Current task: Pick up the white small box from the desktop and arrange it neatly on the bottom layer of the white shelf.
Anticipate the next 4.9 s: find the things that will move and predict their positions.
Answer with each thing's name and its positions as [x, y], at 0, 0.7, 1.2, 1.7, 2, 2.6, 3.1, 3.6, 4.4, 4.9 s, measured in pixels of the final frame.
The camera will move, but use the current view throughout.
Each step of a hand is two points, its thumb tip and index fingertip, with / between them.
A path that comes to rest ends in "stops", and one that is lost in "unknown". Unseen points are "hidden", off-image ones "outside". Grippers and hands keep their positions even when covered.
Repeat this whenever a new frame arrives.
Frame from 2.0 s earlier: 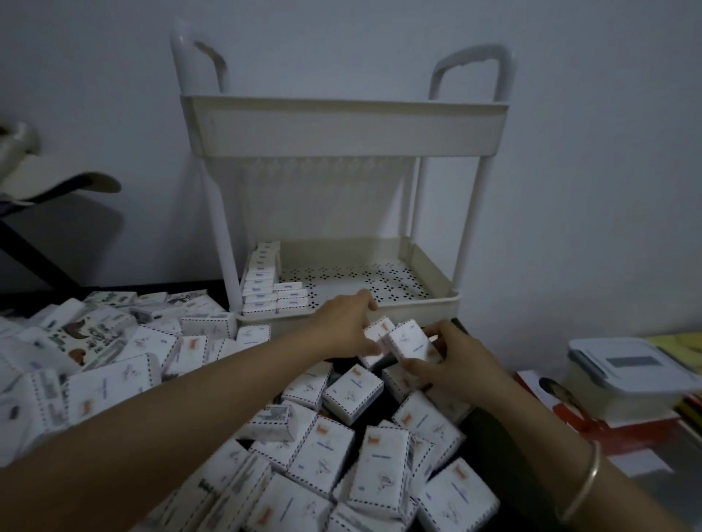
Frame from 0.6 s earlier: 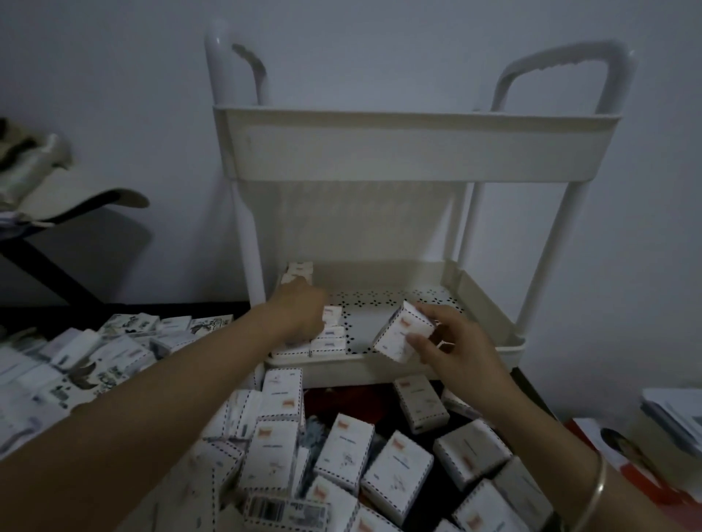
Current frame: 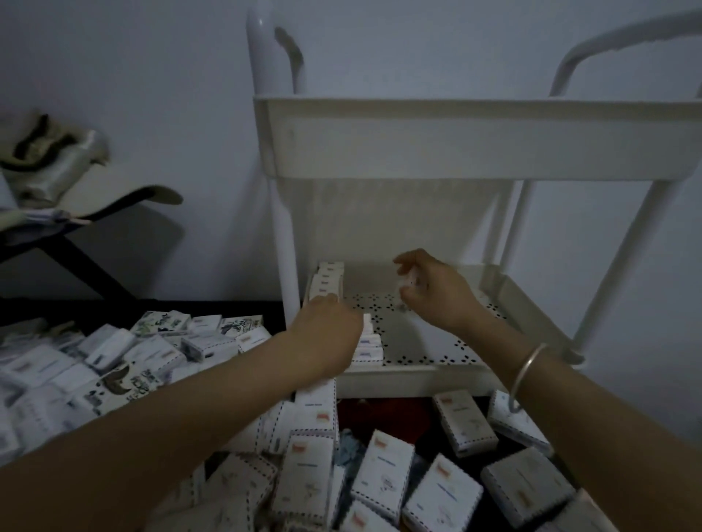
small white box: [410, 282] [359, 311] stops
small white box: [383, 472] [383, 472] [383, 472] [389, 470] [388, 457] [381, 286] [366, 283] [363, 302] [358, 301] [355, 300]
small white box: [443, 496] [443, 496] [443, 496] [443, 496] [433, 497] [450, 375] [442, 332] [406, 287] [374, 290] [355, 291]
left hand: [336, 333]/[346, 323] [348, 352]/[372, 328] [394, 466]/[414, 414] [396, 481]/[411, 441] [401, 472]/[416, 413] [369, 283]/[374, 266] [349, 277]/[358, 263] [341, 298]/[344, 296] [353, 312]/[368, 304] [440, 491]/[445, 489]
right hand: [401, 287]/[395, 259] [377, 303]/[356, 295] [442, 341]/[420, 344] [438, 480]/[465, 468] [429, 482]/[438, 440] [451, 372]/[451, 351] [439, 334]/[436, 307] [416, 287]/[415, 269] [365, 288]/[362, 271] [422, 351]/[389, 336]

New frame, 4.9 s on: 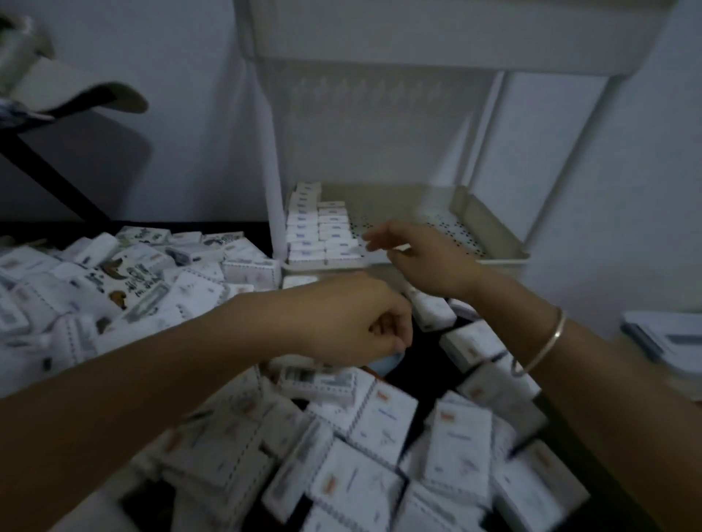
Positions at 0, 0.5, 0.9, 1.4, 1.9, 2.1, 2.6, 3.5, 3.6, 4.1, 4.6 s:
small white box: [458, 448] [445, 431] [418, 346] [395, 325] [351, 183] [347, 170] [341, 196] [333, 199] stops
small white box: [499, 439] [499, 439] [499, 439] [443, 391] [425, 236] [408, 215] [386, 187] [346, 187] [342, 186] [330, 196] [332, 195]
left hand: [407, 337]/[411, 339] [473, 472]/[458, 400] [430, 369]/[446, 313] [389, 322]/[423, 294] [354, 176]/[362, 157] [337, 163]/[347, 143] [323, 185]/[334, 172] [352, 216]/[336, 191] [352, 213]/[338, 194] [351, 214]/[340, 191] [348, 209]/[343, 190]
right hand: [394, 247]/[365, 236] [499, 355]/[458, 340] [450, 441]/[454, 351] [423, 412]/[420, 337] [405, 254]/[419, 207] [408, 220]/[400, 187] [390, 186]/[396, 168] [335, 166]/[365, 184] [326, 168]/[364, 184] [338, 186]/[343, 205] [378, 186]/[370, 180]

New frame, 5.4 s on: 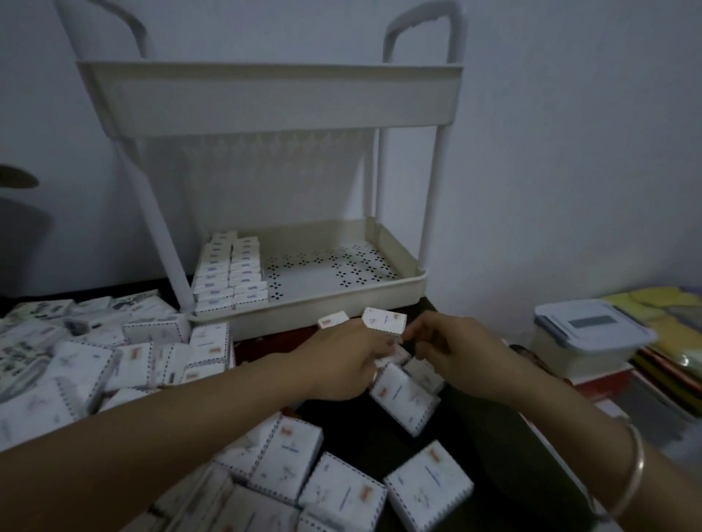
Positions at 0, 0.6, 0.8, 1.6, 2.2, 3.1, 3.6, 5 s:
small white box: [392, 356] [336, 390] [333, 390] [295, 280] [253, 202] [257, 239] hidden hidden
small white box: [404, 398] [384, 415] [379, 420] [332, 313] [287, 220] [270, 233] [261, 237] [241, 230]
small white box: [333, 320] [333, 320] [333, 320] [333, 320] [333, 320] [333, 320] [333, 320] [326, 362]
left hand: [371, 361]/[388, 362] [336, 403]/[346, 354] [336, 405]/[341, 354] [288, 278]/[290, 273] [236, 203]/[241, 186] [241, 238]/[250, 226] [234, 239]/[239, 222] [312, 340]/[318, 325]
right hand: [418, 343]/[401, 336] [371, 417]/[357, 360] [362, 420]/[348, 367] [324, 297]/[323, 286] [282, 213]/[293, 204] [270, 237]/[275, 227] [279, 251]/[277, 243] [392, 308]/[398, 308]

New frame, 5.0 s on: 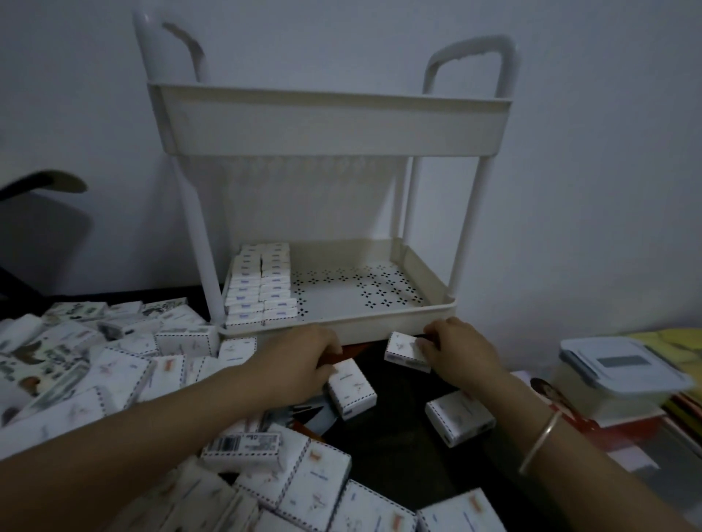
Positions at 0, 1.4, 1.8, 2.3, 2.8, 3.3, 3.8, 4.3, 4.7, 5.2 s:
small white box: [351, 387] [314, 304] [313, 312] stops
small white box: [408, 351] [406, 352] [392, 339] [365, 280] [309, 293] [311, 302] stops
small white box with barcode: [241, 451] [241, 451] [241, 451] [241, 451] [241, 451] [241, 451] [250, 442] [278, 396] [283, 368] [263, 312]
small white box: [314, 484] [314, 484] [314, 484] [314, 484] [314, 484] [314, 484] [314, 484] [322, 473] [347, 407] [336, 261]
left hand: [340, 363]/[345, 347] [315, 304]/[323, 274] [313, 311]/[321, 300] [289, 324]/[325, 296] [284, 354]/[319, 300] [290, 342]/[305, 333] [247, 446]/[262, 425] [265, 394]/[284, 378] [267, 371]/[287, 341] [261, 333]/[275, 301]
right hand: [420, 335]/[424, 335] [404, 353]/[404, 342] [402, 332]/[386, 317] [373, 287]/[379, 265] [311, 289]/[299, 269] [331, 291]/[319, 261] [324, 416]/[315, 422] [314, 472]/[320, 441] [348, 401]/[339, 376] [338, 255]/[338, 237]

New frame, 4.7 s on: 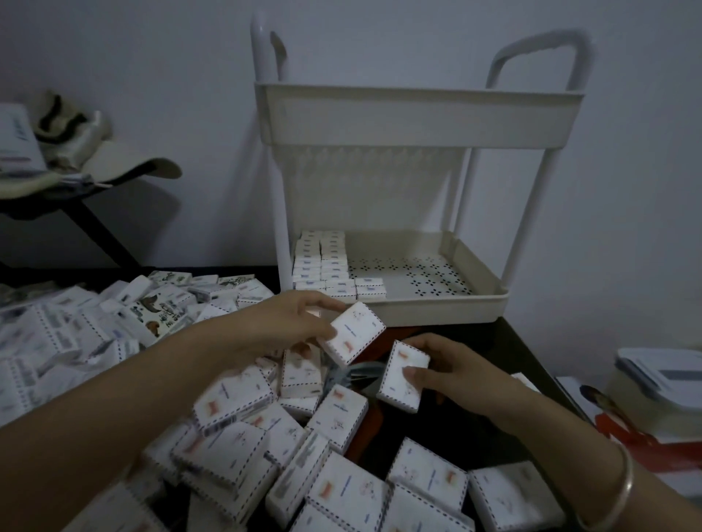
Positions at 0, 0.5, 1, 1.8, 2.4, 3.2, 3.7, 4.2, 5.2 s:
small white box with barcode: [351, 333] [334, 284] [346, 260] [362, 263] [364, 270] [364, 270] [364, 270] hidden hidden
small white box: [404, 375] [397, 245] [375, 275] [365, 275] [365, 275] [365, 275] [365, 275] hidden hidden
small white box: [426, 513] [426, 513] [426, 513] [426, 513] [426, 513] [435, 485] [435, 431] [371, 303] [359, 263]
small white box: [516, 497] [516, 497] [516, 497] [516, 497] [516, 497] [506, 491] [508, 448] [449, 311] [390, 228]
left hand: [336, 335]/[353, 312] [330, 303]/[343, 276] [330, 258]/[335, 256] [358, 267]/[361, 258] [407, 347]/[418, 335] [452, 511]/[455, 458] [449, 425]/[458, 408] [361, 304]/[383, 273] [342, 261]/[364, 252]
right hand: [405, 370]/[397, 348] [397, 240]/[399, 224] [364, 275]/[355, 271] [381, 267]/[403, 239] [439, 312]/[429, 308] [520, 491]/[496, 443] [523, 454]/[506, 413] [453, 304]/[455, 270] [393, 222]/[405, 214]

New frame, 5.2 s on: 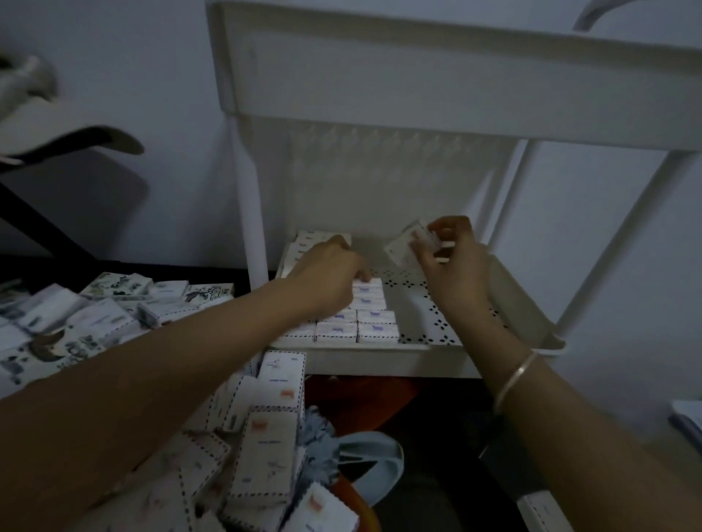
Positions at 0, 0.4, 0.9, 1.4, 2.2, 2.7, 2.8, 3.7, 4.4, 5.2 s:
small white box: [411, 243] [372, 262] [366, 274] [366, 274] [366, 274] hidden hidden hidden hidden hidden
small white box: hidden hidden hidden outside outside [390, 325] [378, 273] [369, 257] [365, 265] [365, 265]
small white box: [543, 513] [543, 513] [543, 513] [543, 513] [545, 519] [516, 435] [501, 406] [433, 266] [374, 248] [352, 261]
left hand: [343, 278]/[373, 267] [325, 302]/[370, 270] [364, 362]/[392, 343] outside outside [393, 333]/[394, 293] [377, 274]/[381, 245] [357, 252]/[365, 245] [343, 271]/[360, 268] [267, 468]/[302, 374]
right hand: [416, 234]/[432, 224] [374, 261]/[371, 251] [389, 263]/[387, 240] [512, 372]/[485, 334] [545, 528]/[557, 476] [511, 446]/[522, 382] [499, 415]/[507, 360] [436, 251]/[427, 232] [373, 248]/[362, 240] [375, 312]/[359, 283]

